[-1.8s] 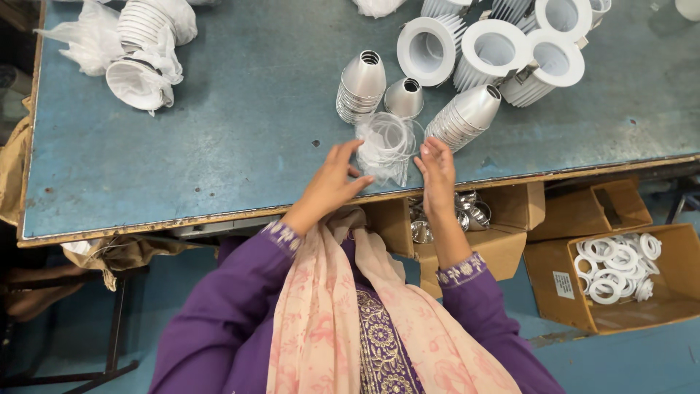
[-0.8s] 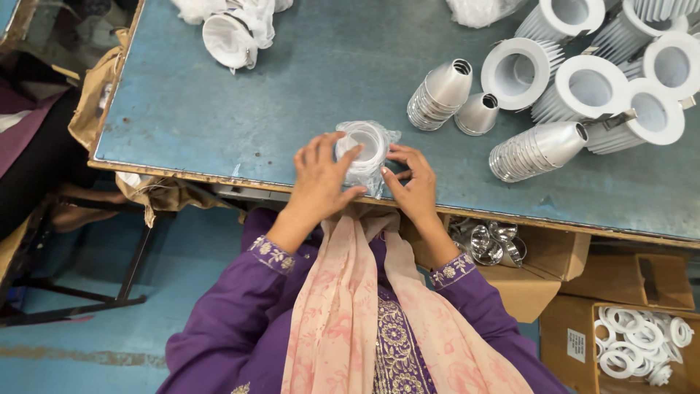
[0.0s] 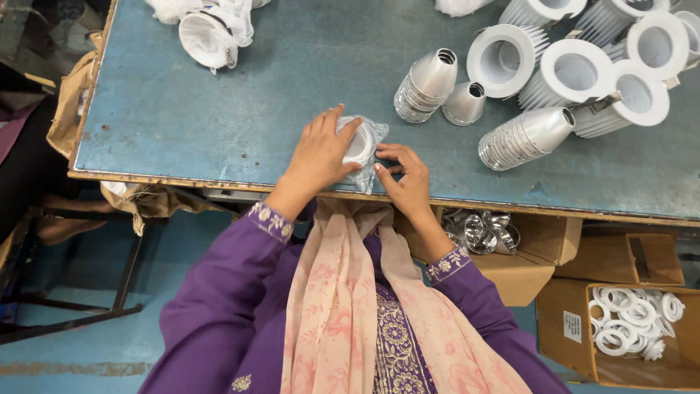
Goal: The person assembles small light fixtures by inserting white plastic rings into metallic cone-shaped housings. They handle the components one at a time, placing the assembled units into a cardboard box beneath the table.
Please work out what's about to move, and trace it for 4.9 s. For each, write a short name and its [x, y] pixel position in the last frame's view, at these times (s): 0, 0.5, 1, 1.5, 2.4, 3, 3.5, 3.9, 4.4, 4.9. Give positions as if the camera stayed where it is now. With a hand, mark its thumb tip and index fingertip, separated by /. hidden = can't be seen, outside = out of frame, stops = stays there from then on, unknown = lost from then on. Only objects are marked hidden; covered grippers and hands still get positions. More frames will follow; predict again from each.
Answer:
clear round lens: [352, 140] [356, 140] [349, 147] [336, 122] [380, 150] [379, 145] [309, 146] [302, 160] [351, 196] [356, 210]
small white paper slip: hidden hidden hidden hidden [393, 160] [388, 163] [370, 154] [345, 157] stops
left hand: [356, 167]/[358, 118] [362, 159]/[362, 112] [333, 146]/[343, 116] [355, 145]/[336, 91] [380, 173]/[398, 133] [374, 171]/[389, 123] [312, 142]/[314, 125] [276, 166]/[280, 160] [321, 186]/[326, 176] [336, 213]/[350, 192]
right hand: [377, 165]/[379, 154] [382, 164]/[383, 155] [382, 169]/[389, 149] [385, 169]/[396, 145] [395, 159]/[386, 157] [395, 161]/[388, 156] [396, 152]/[389, 149] [382, 134]/[382, 127] [336, 227]/[357, 158] [344, 238]/[354, 174]

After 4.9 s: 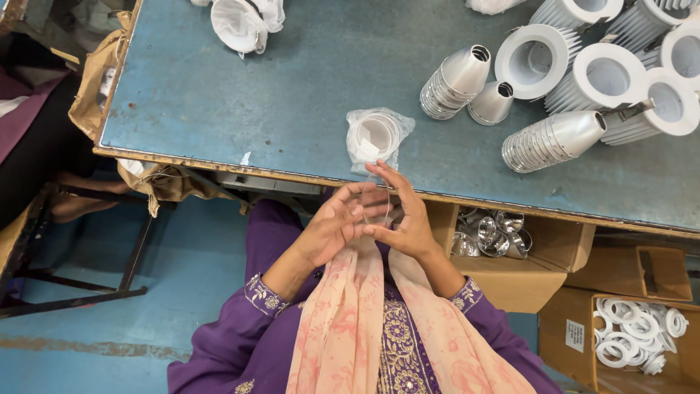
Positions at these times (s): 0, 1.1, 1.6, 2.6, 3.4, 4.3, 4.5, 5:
clear round lens: [376, 204] hidden [353, 194] [378, 214] [376, 217] [371, 216] [369, 214] [363, 208]
silver reflector cone: [469, 67] [461, 69] [438, 142] [398, 214] [396, 216] [390, 217] [387, 215] [368, 208]
right hand: [363, 231]/[377, 168] [464, 72]/[477, 61] [455, 154]/[458, 151] [410, 239]/[416, 228] [408, 244]/[415, 232] [404, 242]/[411, 231] [401, 238]/[409, 229] [391, 226]/[391, 183]

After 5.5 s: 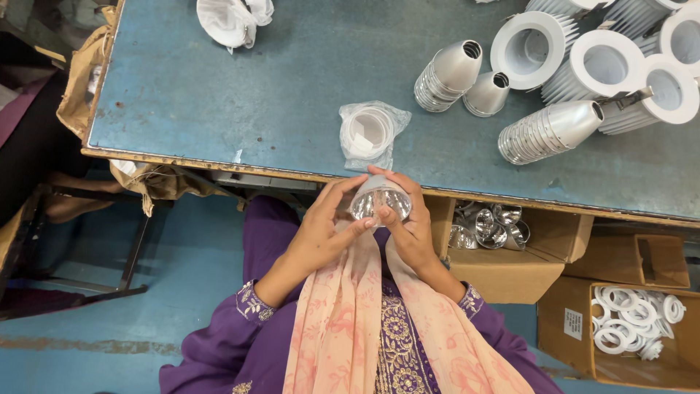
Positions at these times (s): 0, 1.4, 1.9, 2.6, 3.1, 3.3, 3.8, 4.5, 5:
clear round lens: [381, 206] [355, 222] [371, 236] [388, 223] [439, 237] [460, 236] hidden hidden hidden
silver reflector cone: [380, 196] [357, 213] [371, 226] [391, 219] [441, 235] [460, 238] hidden hidden hidden
left hand: [374, 223]/[365, 171] [360, 216]/[363, 190] [378, 236]/[379, 209] [396, 216]/[397, 190] [439, 250]/[447, 198] [423, 233]/[429, 195] [372, 183]/[376, 172] [373, 164]/[370, 111] [375, 164]/[384, 117]
right hand: [384, 209]/[387, 177] [388, 231]/[392, 219] [389, 236]/[390, 218] [400, 227]/[407, 198] [444, 240]/[437, 216] [470, 238]/[468, 229] [500, 197]/[509, 195] [457, 221]/[457, 217] [433, 215]/[433, 208]

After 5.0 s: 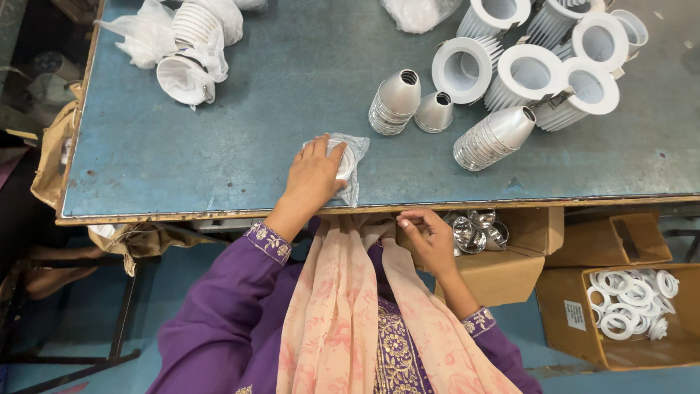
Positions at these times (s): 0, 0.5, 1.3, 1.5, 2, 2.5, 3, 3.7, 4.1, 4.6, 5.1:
clear round lens: hidden [336, 158] [332, 161] [329, 169] [293, 209] [321, 203] [341, 217] stops
silver reflector cone: [402, 91] [402, 91] [402, 91] [402, 91] [402, 84] [375, 190] [401, 206] [384, 202] [367, 213] stops
left hand: [344, 185]/[343, 141] [342, 177]/[337, 134] [348, 183]/[342, 135] [344, 194]/[338, 147] [308, 227]/[297, 184] [326, 228]/[315, 175] [336, 225]/[336, 200] [328, 231]/[340, 186] [351, 253]/[342, 196] [354, 260]/[343, 209] [354, 258]/[344, 212]
right hand: [405, 224]/[405, 217] [394, 221]/[393, 212] [412, 152]/[415, 144] [405, 103]/[421, 79] [404, 85]/[415, 77] [388, 199]/[394, 196] [434, 224]/[408, 201] [399, 217]/[403, 211] [380, 231]/[389, 222] [380, 226]/[384, 223] [377, 219]/[381, 221]

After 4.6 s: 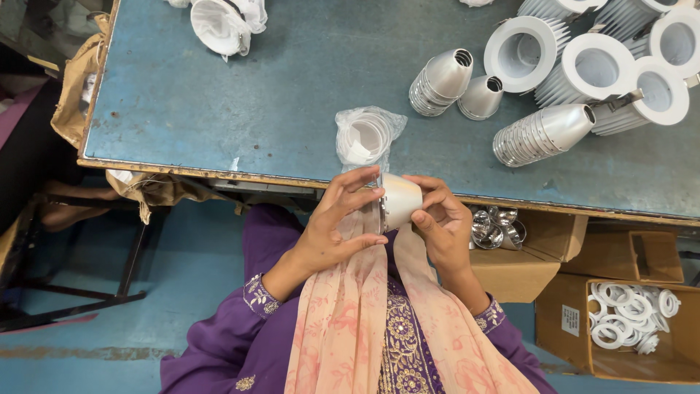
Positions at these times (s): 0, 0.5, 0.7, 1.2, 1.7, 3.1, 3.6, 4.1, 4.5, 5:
clear round lens: [381, 204] [379, 202] [377, 200] [374, 203] [374, 205] [387, 216] [393, 223] [369, 218] [373, 224] [377, 220]
silver reflector cone: [400, 200] [397, 199] [395, 198] [392, 201] [391, 204] [387, 205] [391, 213] [370, 205] [373, 210] [377, 208]
left hand: [384, 245]/[383, 192] [385, 243]/[384, 194] [383, 240]/[379, 185] [381, 240]/[378, 182] [382, 242]/[378, 184] [374, 225]/[373, 183] [377, 231]/[382, 191] [379, 223]/[377, 187] [380, 227]/[386, 198] [385, 226]/[381, 177]
right hand: [415, 214]/[418, 211] [411, 205]/[415, 208] [411, 205]/[413, 206] [409, 207]/[413, 207] [408, 207]/[411, 210] [386, 221]/[395, 181] [390, 221]/[394, 209] [385, 224]/[393, 200] [382, 229]/[389, 197] [387, 222]/[389, 191]

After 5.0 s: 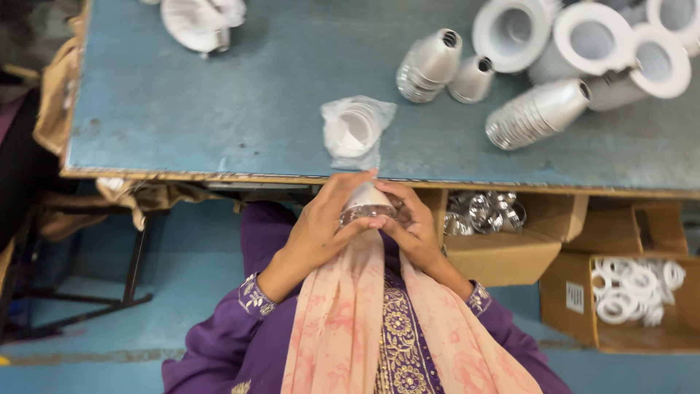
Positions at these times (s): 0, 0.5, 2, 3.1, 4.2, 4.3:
clear round lens: [367, 217] [452, 206] hidden hidden hidden hidden
silver reflector cone: [367, 205] [452, 207] hidden hidden hidden hidden
left hand: [376, 223]/[370, 172] [381, 228]/[379, 184] [254, 234]/[265, 241] [353, 163]/[346, 138] [329, 180]/[328, 175] [331, 180]/[329, 174]
right hand: [379, 218]/[380, 186] [463, 205]/[461, 198] [331, 246]/[325, 238] [387, 223]/[383, 207] [360, 153]/[378, 105] [359, 153]/[377, 107]

